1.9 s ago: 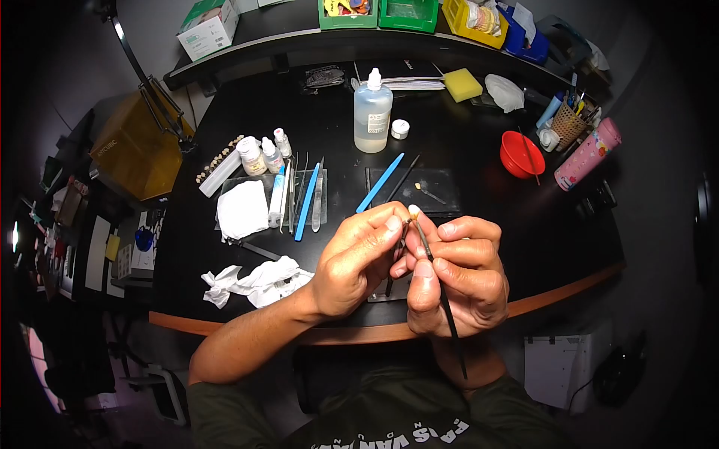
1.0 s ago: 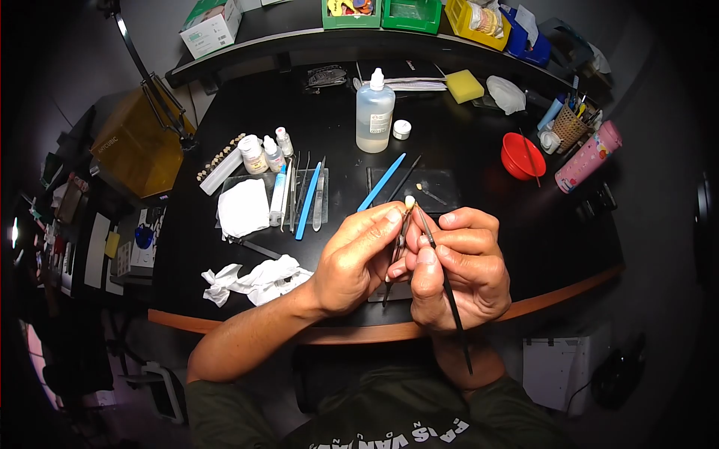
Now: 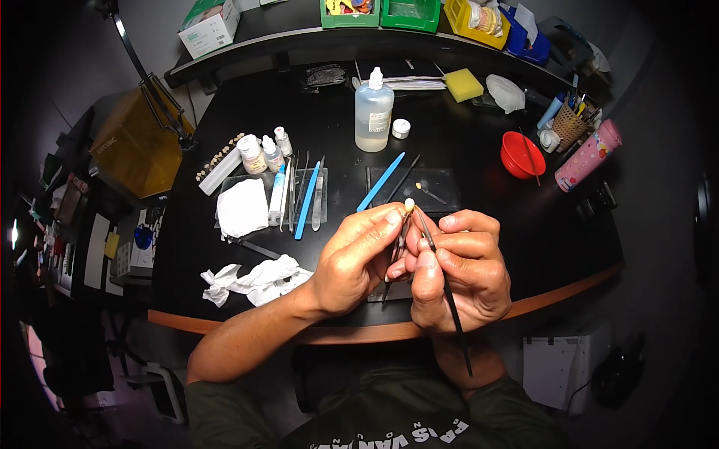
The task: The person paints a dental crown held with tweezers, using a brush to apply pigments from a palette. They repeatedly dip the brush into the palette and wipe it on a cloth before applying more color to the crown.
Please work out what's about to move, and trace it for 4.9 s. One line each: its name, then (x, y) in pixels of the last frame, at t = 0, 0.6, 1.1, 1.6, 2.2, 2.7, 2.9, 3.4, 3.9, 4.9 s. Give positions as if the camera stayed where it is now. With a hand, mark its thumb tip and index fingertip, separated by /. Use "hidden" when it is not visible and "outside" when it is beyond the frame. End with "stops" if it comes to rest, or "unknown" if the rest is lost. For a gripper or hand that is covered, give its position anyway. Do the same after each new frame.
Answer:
thin black paintbrush: (447, 290) (453, 293) (475, 299) (474, 301) (454, 312) stops
small ivory dental crown: (409, 203) (415, 208) (422, 218) (421, 220) (408, 233) stops
left hand: (390, 212)/(425, 232) (397, 213)/(433, 230) (398, 218)/(421, 243) (399, 224)/(421, 234) (391, 229)/(404, 251) (387, 232)/(403, 254) (388, 233)/(403, 255) (389, 231)/(404, 253) (387, 229)/(413, 246) (388, 231)/(406, 250)
right hand: (414, 251)/(441, 250) (422, 255)/(446, 255) (448, 267)/(468, 260) (444, 268)/(470, 262) (422, 279)/(450, 282) (420, 277)/(448, 282) (421, 278)/(449, 283) (420, 277)/(449, 282) (420, 273)/(446, 279) (419, 275)/(442, 282)

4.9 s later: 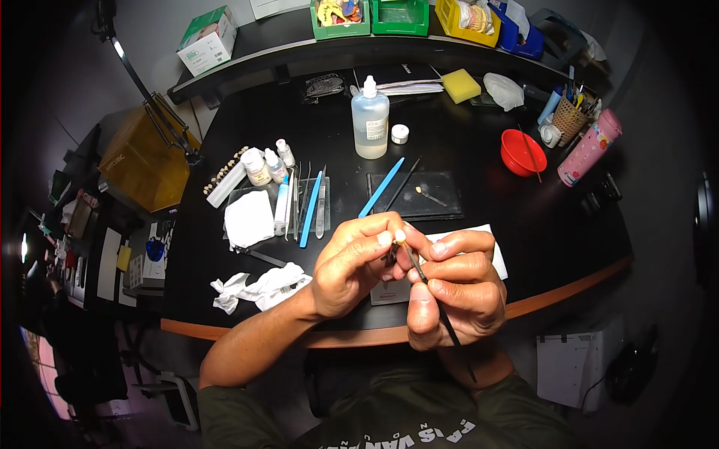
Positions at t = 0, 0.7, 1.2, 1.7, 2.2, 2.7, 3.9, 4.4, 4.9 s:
thin black paintbrush: (442, 311) (441, 309) (462, 275) (474, 235) (482, 207) (487, 186) (458, 205) (453, 208) (454, 212)
metal locking tweezers: (391, 256) (393, 252) (391, 253) (371, 232) (369, 231) (356, 222) (358, 227) (362, 229) (365, 228)
small ivory dental crown: (400, 236) (401, 219) (405, 199) (359, 172) (369, 175) (367, 219) (368, 228) (373, 229) (376, 230)
left hand: (381, 236)/(401, 253) (385, 219)/(408, 247) (387, 208)/(407, 239) (349, 186)/(372, 203) (358, 189)/(378, 209) (350, 218)/(338, 226) (345, 223)/(344, 221) (350, 224)/(346, 226) (356, 224)/(348, 224)
right hand: (412, 277)/(433, 283) (412, 278)/(434, 281) (433, 236)/(455, 229) (419, 250)/(429, 238) (423, 239)/(423, 207) (454, 161)/(448, 158) (430, 187)/(431, 183) (429, 197)/(427, 193) (432, 196)/(430, 195)

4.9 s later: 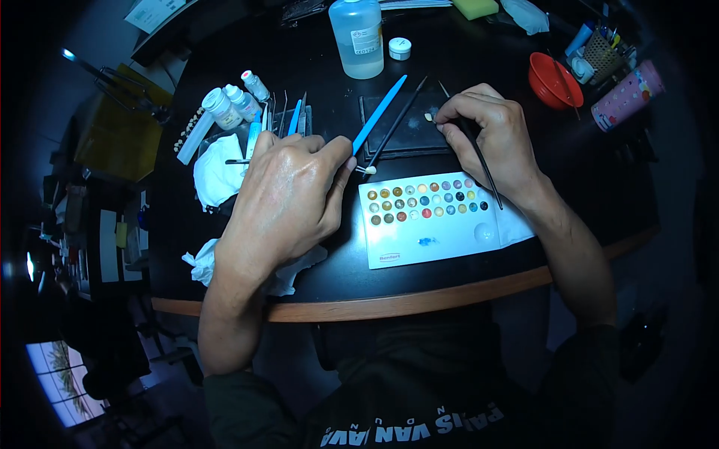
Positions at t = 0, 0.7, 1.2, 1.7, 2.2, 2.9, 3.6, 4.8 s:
thin black paintbrush: (476, 146) (516, 201) (512, 224) (522, 259) (517, 268) (519, 271) (510, 275) (513, 274)
metal locking tweezers: (355, 168) (390, 189) (404, 204) (408, 213) (408, 219) stops
small ivory dental crown: (371, 171) (405, 192) (419, 209) (421, 220) (420, 226) stops
left hand: (342, 164)/(332, 165) (365, 191)/(385, 169) (378, 207)/(407, 178) (385, 211)/(408, 185) (379, 219)/(403, 190) stops
right hand: (447, 123)/(443, 121) (479, 205)/(462, 194) (465, 219)/(483, 213) (468, 238)/(492, 243) (464, 245)/(488, 249) (463, 244)/(488, 251) (455, 249)/(485, 256) (456, 247)/(484, 255)

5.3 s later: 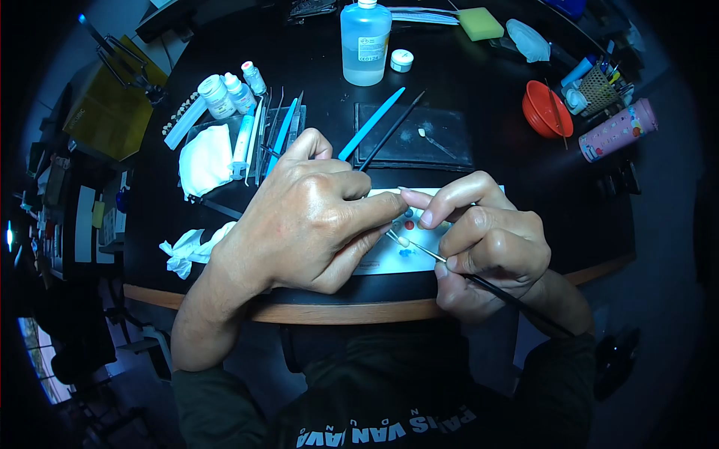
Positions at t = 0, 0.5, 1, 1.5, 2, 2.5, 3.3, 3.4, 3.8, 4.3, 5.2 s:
thin black paintbrush: (492, 287) (508, 265) (517, 247) (509, 243) (510, 244) (551, 236) (412, 378) (399, 374) (391, 373) (385, 382) (379, 378)
metal locking tweezers: (390, 233) (360, 170) (291, 120) (320, 136) (336, 151) (356, 169) (344, 348) (344, 347) (348, 342) stops
small ivory dental crown: (402, 241) (378, 173) (307, 114) (331, 120) (346, 126) (377, 140) (332, 312) (336, 312) (339, 313) (335, 316) (338, 321)
left hand: (362, 231)/(394, 203) (332, 169)/(354, 147) (279, 122)/(283, 120) (313, 138)/(321, 147) (338, 144)/(356, 175) (368, 163)/(378, 157) (319, 331)/(357, 307) (317, 332)/(357, 310) (319, 336)/(350, 314) (324, 334)/(350, 314) (329, 338)/(351, 322)
right hand: (441, 259)/(470, 268) (463, 232)/(479, 236) (476, 209)/(493, 214) (472, 207)/(484, 210) (474, 206)/(484, 213) (523, 177)/(536, 192) (370, 346)/(391, 352) (361, 346)/(381, 353) (351, 345)/(372, 351) (348, 355)/(367, 363) (345, 358)/(363, 364)

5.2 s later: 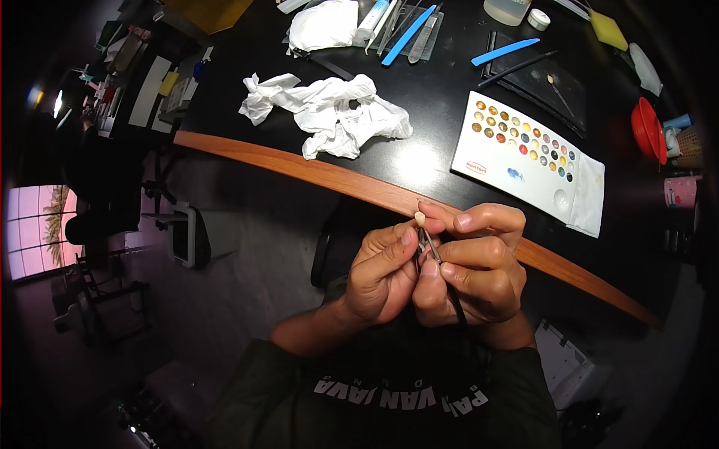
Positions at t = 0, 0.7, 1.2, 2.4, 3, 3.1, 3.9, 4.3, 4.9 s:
right hand: (422, 256)/(444, 267) (420, 255)/(440, 264) (420, 249)/(440, 261) (418, 251)/(438, 259) (418, 251)/(438, 259) (418, 251)/(438, 259) (419, 246)/(441, 258) stops

